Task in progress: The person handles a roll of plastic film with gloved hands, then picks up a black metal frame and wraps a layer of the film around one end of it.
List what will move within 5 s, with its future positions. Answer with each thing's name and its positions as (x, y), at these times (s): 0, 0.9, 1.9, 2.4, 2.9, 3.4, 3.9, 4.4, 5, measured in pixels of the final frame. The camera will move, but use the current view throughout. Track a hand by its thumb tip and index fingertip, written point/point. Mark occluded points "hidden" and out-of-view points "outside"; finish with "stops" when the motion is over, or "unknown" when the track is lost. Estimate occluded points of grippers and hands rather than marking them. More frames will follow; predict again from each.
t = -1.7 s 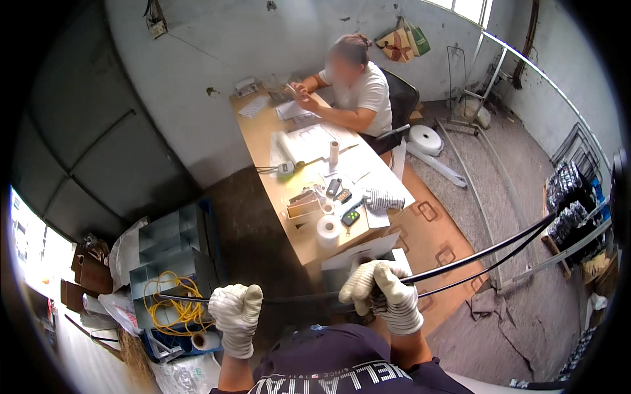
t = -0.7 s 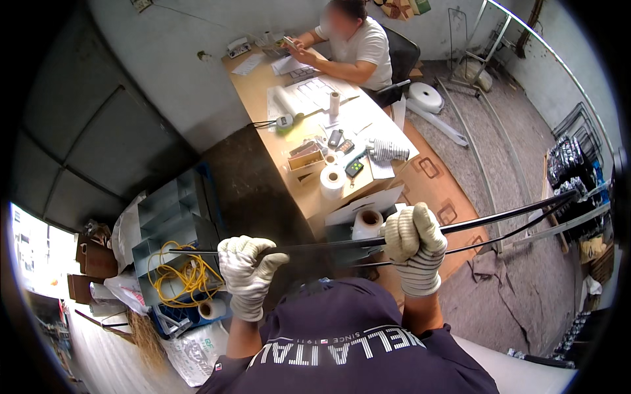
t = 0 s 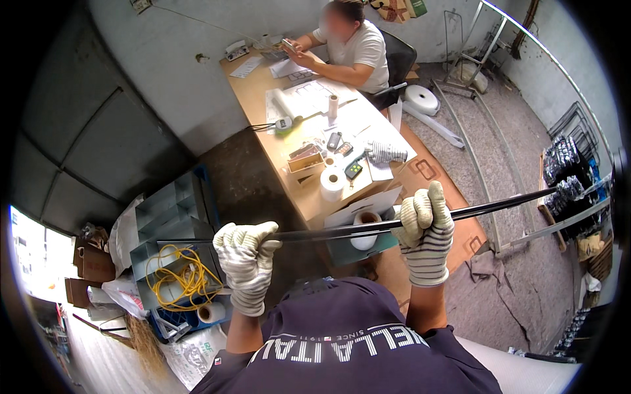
black U-shaped metal frame with label: (385, 227) (384, 215) (338, 218) (361, 225) (383, 227) (382, 229) (386, 227) (386, 235) (373, 228)
left hand: (282, 238)/(273, 229) (305, 149)/(297, 105) (275, 213)/(274, 201) (273, 215)/(288, 221) (279, 213)/(297, 217) (301, 230)/(309, 255) (311, 246)/(323, 243) (302, 278)/(313, 272) (280, 255)/(286, 241)
right hand: (440, 184)/(430, 220) (442, 185)/(424, 208) (440, 192)/(420, 203) (449, 200)/(428, 213) (453, 204)/(427, 219) (447, 204)/(421, 219) (435, 201)/(411, 216) (420, 205)/(398, 226) (426, 198)/(405, 212)

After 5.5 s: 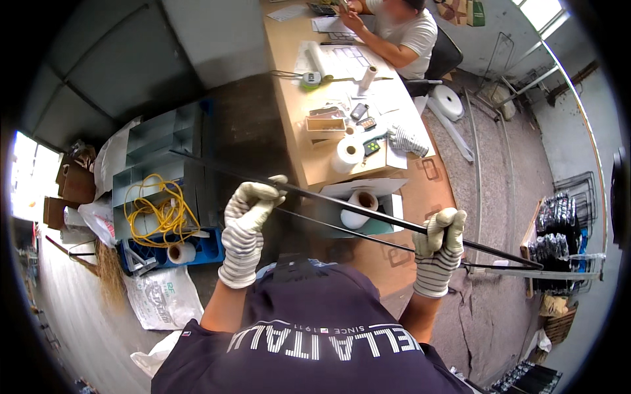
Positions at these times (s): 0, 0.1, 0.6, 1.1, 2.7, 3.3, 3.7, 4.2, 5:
black U-shaped metal frame with label: (385, 218) (384, 222) (385, 229) (387, 238) (388, 243) (387, 244) (388, 245) (376, 243) (365, 244)
left hand: (269, 202)/(270, 195) (264, 202)/(262, 198) (252, 209)/(252, 202) (262, 198)/(263, 191) (259, 202)/(264, 191) (259, 195)/(263, 192) (259, 196)/(263, 195) (249, 196)/(263, 203) (241, 197)/(266, 204)
right hand: (464, 215)/(441, 220) (463, 217)/(440, 221) (460, 221)/(433, 227) (449, 225)/(421, 232) (439, 229)/(407, 239) (438, 232)/(404, 241) (436, 236)/(403, 243) (418, 230)/(385, 237) (415, 232)/(381, 240)

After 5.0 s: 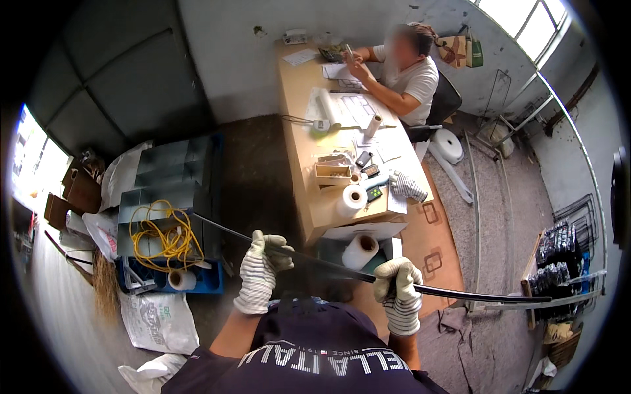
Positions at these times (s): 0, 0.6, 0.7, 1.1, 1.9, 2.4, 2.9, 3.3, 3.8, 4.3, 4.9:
black U-shaped metal frame with label: (367, 278) (362, 279) (353, 281) (306, 306) (389, 362) (387, 334) (402, 250) (393, 239) (342, 225) (330, 221) (332, 231)
left hand: (256, 232)/(279, 240) (245, 229)/(270, 241) (247, 230)/(269, 242) (238, 251)/(258, 279) (295, 275)/(306, 282) (318, 274)/(308, 278) (317, 254)/(319, 252) (294, 238)/(289, 239) (280, 197)/(302, 152) (287, 172)/(312, 159) (277, 236)/(282, 235)
right hand: (411, 266)/(381, 274) (405, 270)/(374, 276) (400, 273)/(368, 279) (345, 316)/(315, 311) (429, 369)/(400, 362) (431, 336)/(399, 331) (343, 210)/(323, 222) (340, 189)/(315, 197) (315, 181)/(296, 191) (306, 182)/(297, 185) (282, 181)/(276, 184)

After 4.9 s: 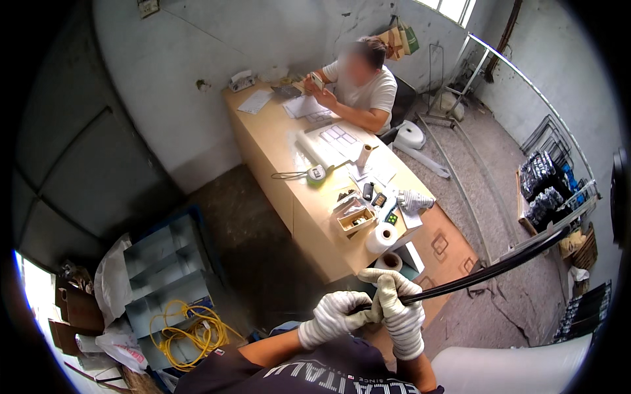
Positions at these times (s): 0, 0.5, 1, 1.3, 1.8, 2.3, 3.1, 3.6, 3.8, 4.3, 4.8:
black U-shaped metal frame with label: (434, 292) (436, 321) (438, 329) (440, 337) (440, 333) (442, 334) (438, 338) (435, 341) (434, 342) (434, 344) (432, 347)
left hand: (377, 315)/(374, 310) (370, 299)/(367, 260) (366, 293)/(328, 228) (368, 294)/(332, 232) (365, 346)/(370, 302) (379, 328)/(377, 312) (372, 314)/(359, 315) (367, 318)/(365, 314) (366, 320)/(366, 314) stops
right hand: (382, 276)/(366, 277) (388, 291)/(377, 273) (387, 299)/(393, 261) (391, 299)/(400, 262) (395, 300)/(400, 267) (389, 306)/(393, 272) (383, 310)/(380, 285) (378, 312)/(376, 289) (378, 313)/(375, 289) (376, 315)/(374, 290) (373, 318)/(371, 294)

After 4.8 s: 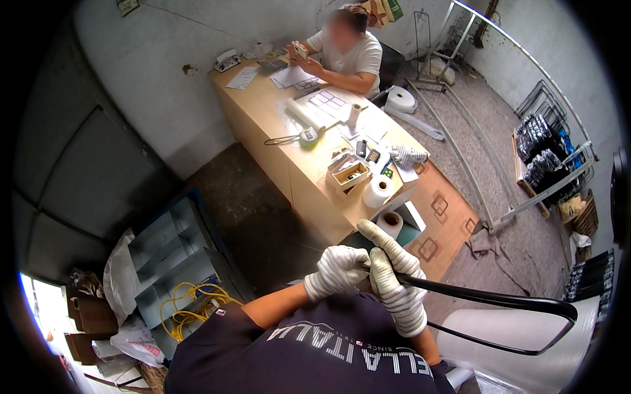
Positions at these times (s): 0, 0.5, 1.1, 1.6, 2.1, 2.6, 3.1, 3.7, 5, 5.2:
black U-shaped metal frame with label: (440, 289) (439, 277) (426, 226) (415, 214) (401, 203) (405, 217) (412, 220) (456, 213) (471, 291) (457, 299)
left hand: (370, 271)/(370, 267) (372, 263)/(368, 265) (350, 246)/(342, 250) (342, 246)/(334, 251) (350, 237)/(349, 238) (367, 248)/(366, 238) (386, 263)/(388, 255) (444, 234)/(437, 239) (456, 361)/(431, 365) (440, 369)/(412, 375)
right hand: (374, 255)/(370, 229) (380, 246)/(374, 221) (388, 206)/(378, 185) (370, 196)/(361, 177) (348, 198)/(342, 184) (374, 227)/(356, 220) (401, 237)/(379, 235) (490, 225)/(474, 222) (492, 230)/(476, 217) (483, 225)/(470, 225)

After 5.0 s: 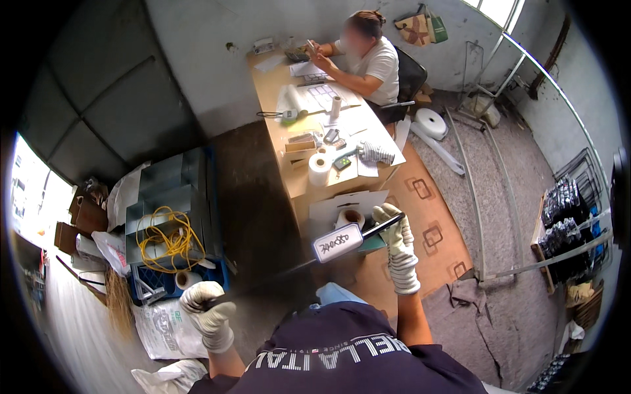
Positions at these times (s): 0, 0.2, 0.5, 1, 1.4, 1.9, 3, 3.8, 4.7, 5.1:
black U-shaped metal frame with label: (311, 263) (294, 262) (298, 246) (332, 168) (340, 154) (311, 155) (359, 142) (366, 140) (378, 148) (374, 138)
left hand: (231, 306)/(217, 294) (218, 303)/(205, 294) (213, 300)/(208, 295) (169, 311)/(177, 304) (236, 248)/(235, 253) (243, 235)/(242, 248) (280, 220)/(254, 202) (276, 244)/(264, 234) (278, 249)/(238, 244) (316, 177)/(292, 175)
right hand: (396, 225)/(386, 208) (388, 216)/(377, 214) (387, 197)/(377, 194) (408, 132)/(396, 129) (402, 123)/(390, 125) (354, 145)/(348, 139) (390, 116)/(387, 103) (394, 109)/(394, 88) (396, 109)/(388, 96) (404, 104)/(395, 104)

